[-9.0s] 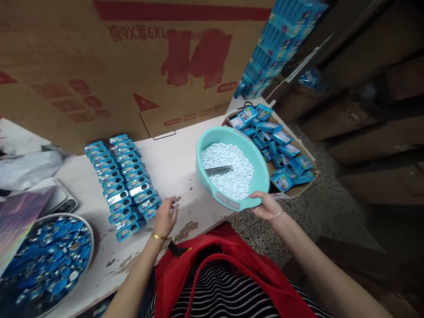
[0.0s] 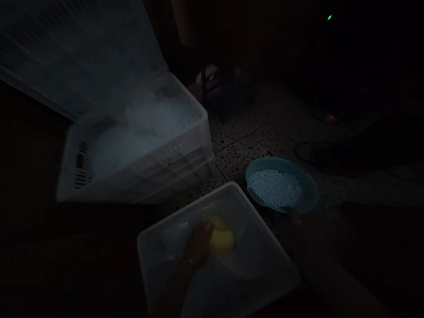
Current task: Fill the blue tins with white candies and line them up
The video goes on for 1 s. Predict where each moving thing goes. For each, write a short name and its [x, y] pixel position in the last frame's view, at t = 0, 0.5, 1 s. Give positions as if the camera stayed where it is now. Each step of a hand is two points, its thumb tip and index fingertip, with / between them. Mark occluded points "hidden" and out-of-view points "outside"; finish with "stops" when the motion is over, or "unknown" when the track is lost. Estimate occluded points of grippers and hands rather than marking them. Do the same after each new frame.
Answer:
yellow bowl: [218, 234] [223, 237] [167, 249]
left hand: [204, 247]/[213, 227] [212, 247]/[220, 225] [145, 276]/[150, 262]

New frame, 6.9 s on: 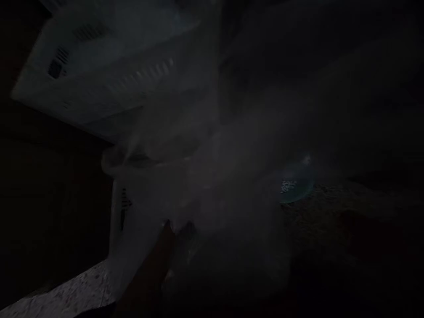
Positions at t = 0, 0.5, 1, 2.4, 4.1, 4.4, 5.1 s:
yellow bowl: hidden [185, 212] [191, 218] [279, 144] hidden hidden [177, 214]
clear plastic bag: hidden [175, 200] [169, 212] [240, 196] hidden hidden [179, 210]

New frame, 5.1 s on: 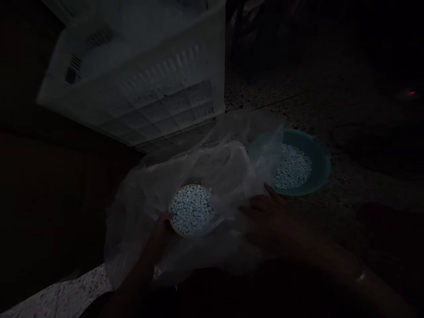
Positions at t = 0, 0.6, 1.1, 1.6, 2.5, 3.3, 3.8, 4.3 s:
yellow bowl: [191, 209] [189, 207] [317, 119] [292, 126] [190, 209] [180, 212] hidden hidden
clear plastic bag: [195, 203] [189, 196] [231, 178] [253, 186] [230, 194] [222, 197] [216, 197] [218, 196]
left hand: [175, 211]/[180, 207] [178, 209]/[177, 189] [302, 102]/[296, 108] [299, 132]/[292, 117] [185, 211]/[180, 187] [179, 224]/[177, 202] unknown
right hand: [247, 235]/[234, 208] [241, 244]/[239, 229] [235, 225]/[234, 219] [238, 220]/[239, 223] [259, 265]/[258, 243] [247, 275]/[253, 267] [249, 266]/[255, 259] [258, 251]/[270, 248]

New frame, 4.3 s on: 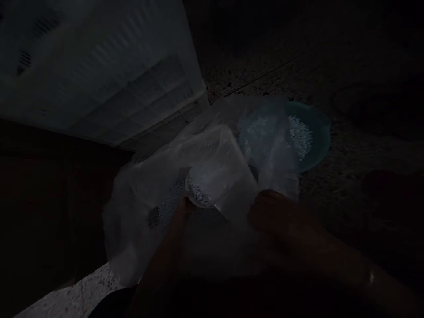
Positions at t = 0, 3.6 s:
clear plastic bag: [199, 190] [224, 181]
right hand: [241, 245]/[256, 239] [370, 113]/[366, 112]

